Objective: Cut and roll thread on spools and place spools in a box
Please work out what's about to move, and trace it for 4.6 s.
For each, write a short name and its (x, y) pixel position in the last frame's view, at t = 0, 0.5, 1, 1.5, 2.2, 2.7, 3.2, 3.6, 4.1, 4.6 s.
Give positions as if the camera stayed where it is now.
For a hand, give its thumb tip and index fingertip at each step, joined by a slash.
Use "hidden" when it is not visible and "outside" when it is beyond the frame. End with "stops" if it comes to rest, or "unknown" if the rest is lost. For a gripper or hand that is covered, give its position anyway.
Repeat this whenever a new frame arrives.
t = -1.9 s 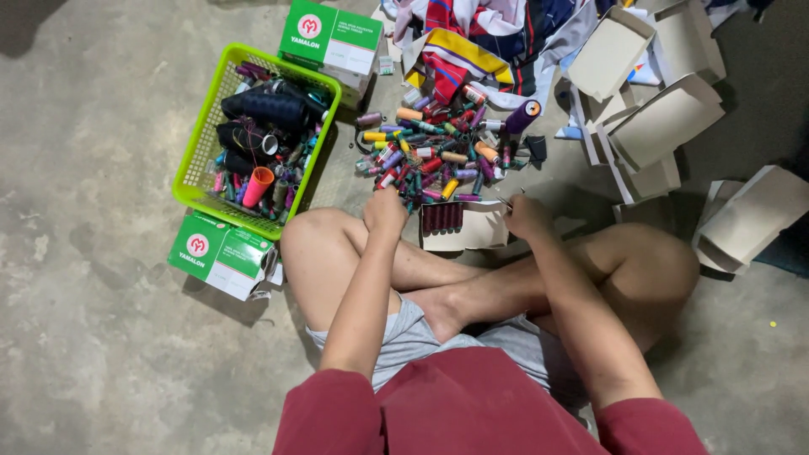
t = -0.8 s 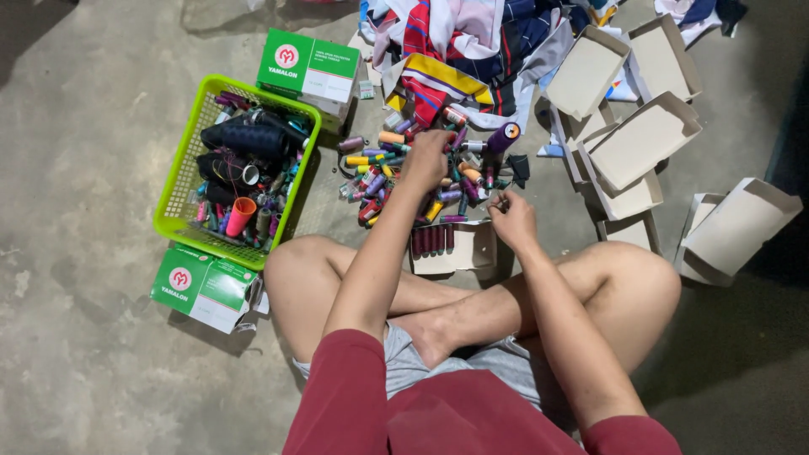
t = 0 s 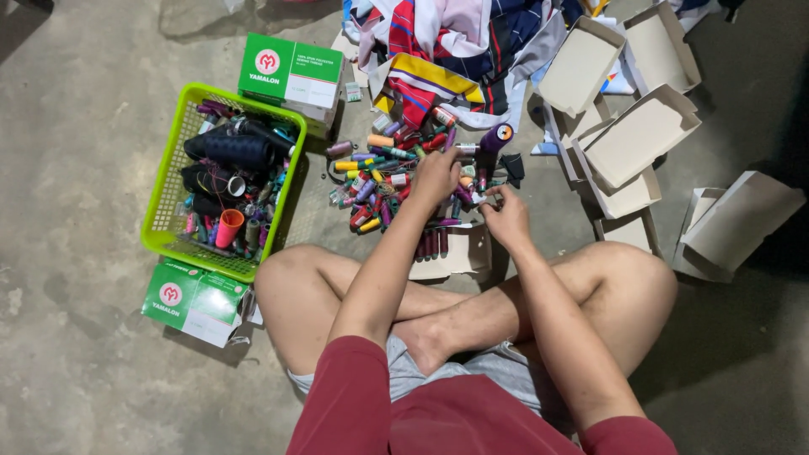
black thread snips: (492, 200) (491, 201) (489, 202) (495, 194) (476, 223) (472, 228) (482, 219) (479, 213) stops
maroon thread spool with white label: hidden hidden hidden hidden (463, 253) (441, 250) stops
left hand: (459, 166)/(459, 154) (453, 173)/(447, 159) (446, 164)/(454, 153) (455, 168)/(447, 150) (392, 213)/(390, 203) (394, 216)/(394, 210) (399, 227)/(403, 209) (410, 215)/(407, 202) (388, 211)/(387, 194) (389, 212)/(388, 199)
right hand: (482, 203)/(486, 194) (481, 204)/(484, 194) (482, 204)/(484, 195) (479, 187)/(479, 187) (466, 229)/(476, 222) (461, 236)/(459, 229) (472, 227)/(470, 220) (472, 223)/(469, 216) stops

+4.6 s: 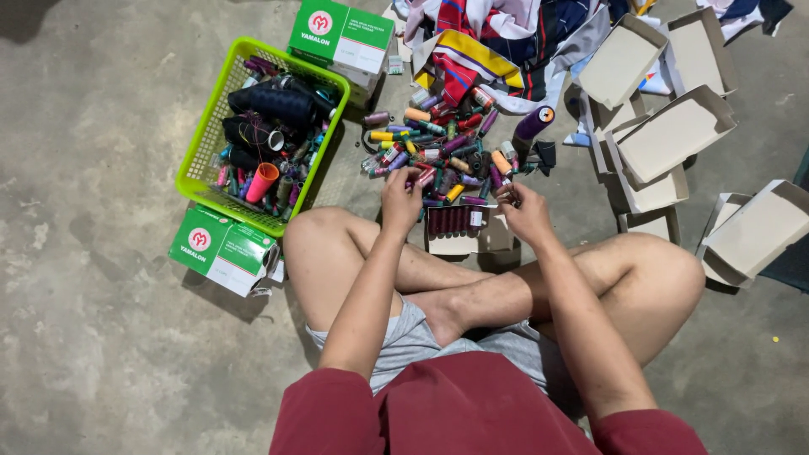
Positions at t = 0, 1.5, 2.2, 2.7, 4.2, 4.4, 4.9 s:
black thread snips: (512, 195) (537, 185) (531, 184) (526, 184) (534, 161) (509, 149) (508, 194)
maroon thread spool: hidden hidden hidden hidden (420, 182) (416, 179) (448, 194)
red thread spool with white band: hidden (509, 164) (505, 115) stops
left hand: (419, 186)/(420, 173) (405, 171)/(400, 160) (434, 152)/(438, 142) (434, 150)/(430, 137) (420, 191)/(421, 176) (400, 186)/(405, 176) (439, 201)/(437, 181)
right hand: (502, 202)/(497, 195) (520, 181)/(518, 176) (512, 186)/(511, 171) (508, 186)/(507, 173) (491, 169)/(499, 172) (492, 160)/(487, 141) (467, 200)/(463, 179)

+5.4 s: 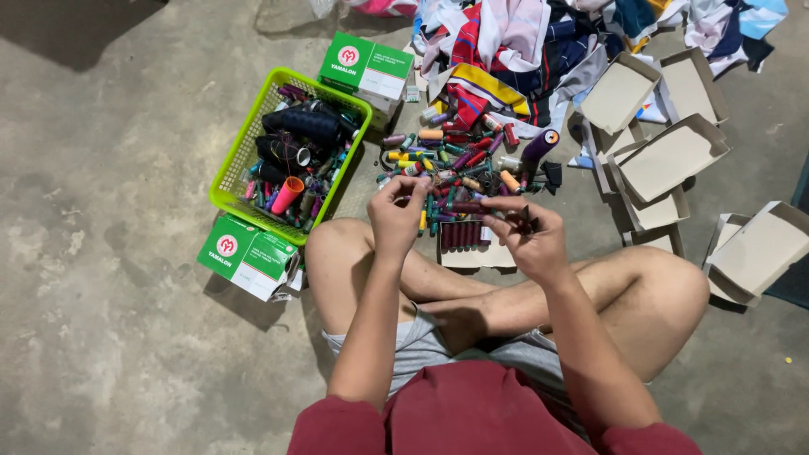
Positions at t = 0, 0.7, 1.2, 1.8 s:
black thread snips: (525, 221) (520, 208) (535, 170) (511, 206)
maroon thread spool: (468, 207) (465, 203) (451, 198) (465, 204)
left hand: (426, 182)/(429, 184) (465, 209)/(466, 192) (442, 205)/(445, 191) (449, 201)/(456, 194)
right hand: (484, 218)/(483, 199) (483, 209)/(486, 186) (517, 157)/(508, 154) (476, 210)/(475, 197)

